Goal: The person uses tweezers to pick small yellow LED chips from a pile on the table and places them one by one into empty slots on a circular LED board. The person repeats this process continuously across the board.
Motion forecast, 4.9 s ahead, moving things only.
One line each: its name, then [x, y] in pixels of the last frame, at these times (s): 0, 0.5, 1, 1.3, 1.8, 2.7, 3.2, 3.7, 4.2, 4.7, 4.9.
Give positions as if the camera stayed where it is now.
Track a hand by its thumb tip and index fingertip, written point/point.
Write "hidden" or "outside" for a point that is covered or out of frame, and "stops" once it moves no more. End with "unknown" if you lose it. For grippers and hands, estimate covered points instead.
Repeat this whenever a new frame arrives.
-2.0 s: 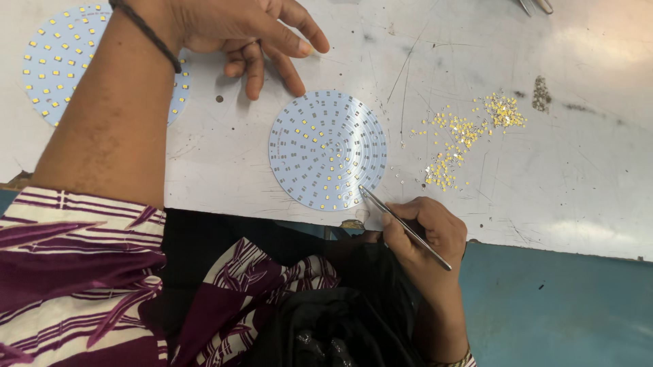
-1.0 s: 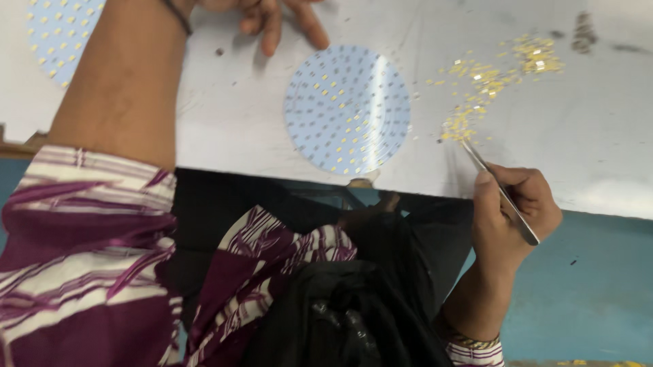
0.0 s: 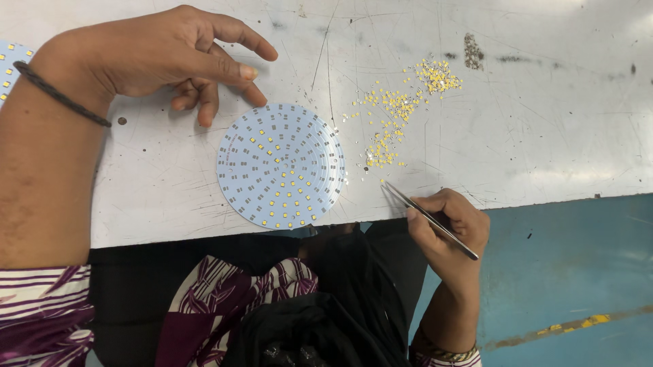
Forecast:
metal tweezers: [432, 221] [430, 223] [419, 221] [370, 220] [388, 228] [420, 219] [427, 208] [424, 207] [372, 220] [439, 195] [439, 200]
small yellow LED chip: [383, 182] [383, 182] [368, 188] [317, 189] [337, 193] hidden hidden hidden hidden hidden hidden
left hand: [247, 80]/[266, 56] [245, 81]/[266, 59] [245, 87]/[265, 61] [242, 80]/[249, 51] [252, 81]/[266, 52] [247, 79]/[269, 57] [252, 80]/[271, 61] [249, 82]/[270, 60] [252, 85]/[267, 61] [253, 82]/[277, 57] [255, 81]/[275, 59]
right hand: [411, 208]/[419, 205] [409, 210]/[416, 206] [395, 207]/[402, 204] [351, 211]/[360, 208] [366, 214]/[374, 212] [394, 205]/[402, 201] [409, 195]/[419, 193] [403, 195]/[411, 192] [347, 211]/[356, 203] [419, 179]/[420, 177] [424, 180]/[429, 179]

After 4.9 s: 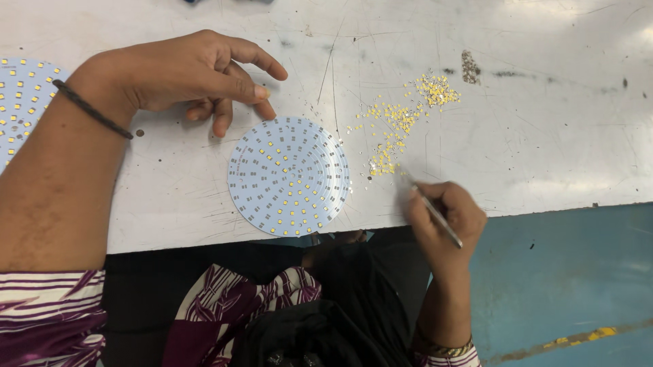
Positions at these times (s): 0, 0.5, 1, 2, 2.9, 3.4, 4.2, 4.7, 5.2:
metal tweezers: [434, 211] [421, 234] [412, 235] [413, 235] [379, 253] [372, 261] [425, 215] [389, 241] [386, 240]
small yellow LED chip: hidden [369, 201] [366, 203] [366, 203] [327, 220] [326, 222] hidden hidden hidden
left hand: [260, 99]/[278, 77] [259, 102]/[278, 79] [259, 101]/[278, 79] [259, 104]/[276, 80] [252, 104]/[269, 79] [251, 106]/[264, 80] [263, 99]/[275, 77] stops
right hand: [419, 191]/[424, 190] [401, 225]/[409, 221] [386, 229]/[396, 220] [389, 229]/[398, 220] [359, 241]/[371, 239] [348, 246]/[361, 243] [409, 203]/[416, 201] [366, 232]/[376, 226] [366, 230]/[375, 226]

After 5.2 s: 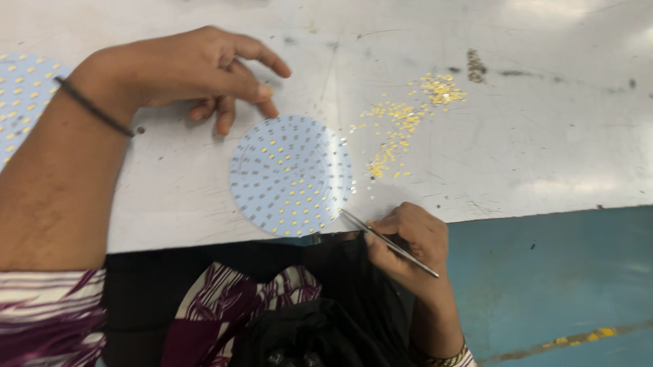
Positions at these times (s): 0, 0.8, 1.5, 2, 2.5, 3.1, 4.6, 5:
metal tweezers: [390, 243] [432, 212] [431, 210] [427, 216] [404, 222] [454, 201] [396, 225] [393, 228]
right hand: [369, 232]/[379, 228] [416, 200]/[423, 197] [413, 195]/[421, 194] [407, 204]/[410, 200] [382, 221]/[387, 213] [435, 190]/[437, 188] [373, 219]/[381, 215] [368, 221]/[375, 214]

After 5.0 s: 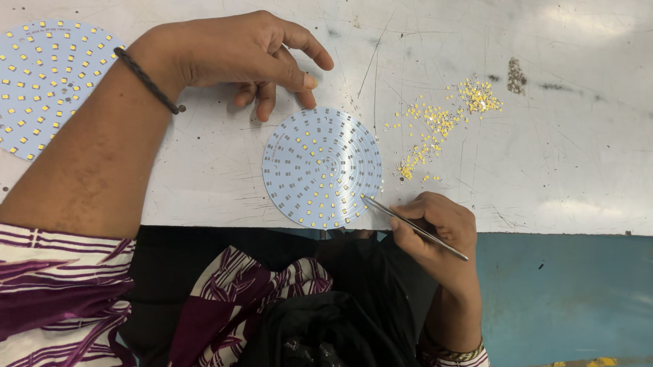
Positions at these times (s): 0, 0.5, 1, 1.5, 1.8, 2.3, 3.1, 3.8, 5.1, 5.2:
metal tweezers: [416, 228] [486, 217] [479, 216] [481, 220] [479, 220] [483, 221] [496, 224] [407, 208] [474, 196] [474, 196]
left hand: [305, 89]/[320, 65] [304, 85]/[322, 63] [313, 83]/[325, 61] [315, 84]/[324, 62] [317, 87]/[327, 63] [322, 88]/[326, 67] [310, 93]/[328, 71] [303, 107]/[323, 75] [239, 68]/[237, 69] [236, 78]/[235, 72]
right hand: [391, 219]/[399, 213] [465, 201]/[468, 200] [463, 201]/[466, 198] [464, 207]/[467, 202] [462, 207]/[466, 202] [464, 208]/[470, 202] [475, 209]/[480, 204] [386, 203]/[391, 198] [476, 192]/[467, 208] [475, 192]/[467, 210]

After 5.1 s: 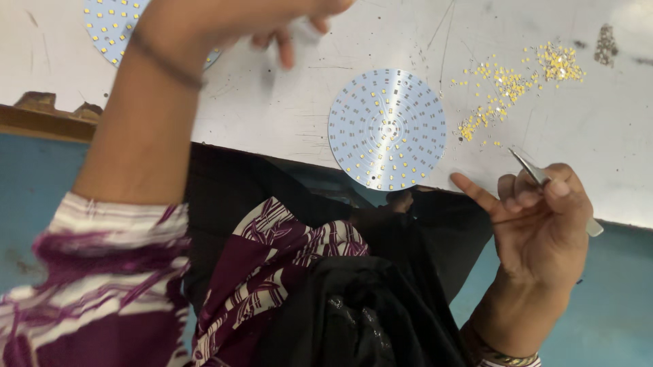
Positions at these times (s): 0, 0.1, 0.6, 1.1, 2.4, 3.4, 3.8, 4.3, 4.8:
metal tweezers: [551, 189] [551, 188] [527, 186] [595, 215] [627, 174] [535, 236] [529, 241] [521, 243] [526, 238]
partly filled round LED board: [387, 129] [387, 129] [408, 101] [381, 122] stops
small yellow LED chip: hidden hidden hidden hidden hidden [489, 171] [475, 177] stops
left hand: [315, 10]/[312, 14] [311, 21]/[310, 17] outside unknown
right hand: [554, 183]/[539, 201] [554, 184]/[538, 203] [530, 175]/[519, 193] [598, 225]/[573, 224] [635, 163]/[624, 169] [512, 213]/[522, 215] [505, 221]/[518, 219] [497, 222]/[512, 222] [502, 218]/[515, 219]

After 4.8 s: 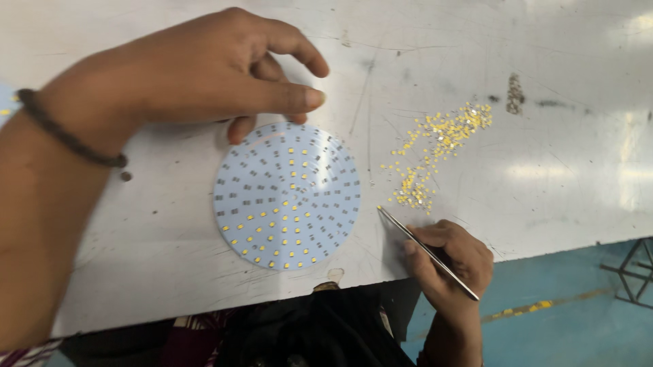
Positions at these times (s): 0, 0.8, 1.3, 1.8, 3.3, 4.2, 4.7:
metal tweezers: [430, 254] [385, 241] [404, 247] [439, 243] [379, 244] [440, 217] [435, 215]
partly filled round LED board: [287, 196] [287, 196] [287, 196] [287, 196] [266, 225] [280, 218] [280, 218]
small yellow LED chip: [380, 208] [305, 215] [305, 226] stops
left hand: [315, 106]/[319, 78] [308, 119]/[310, 80] [308, 120]/[310, 85] [323, 126]/[324, 94] [302, 145]/[315, 101] [317, 144]/[326, 109] [330, 149]/[328, 113]
right hand: [408, 240]/[418, 237] [357, 235]/[365, 223] [378, 235]/[384, 227] [424, 223]/[426, 221] [353, 247]/[359, 230] [421, 196]/[430, 195] [414, 198]/[424, 194]

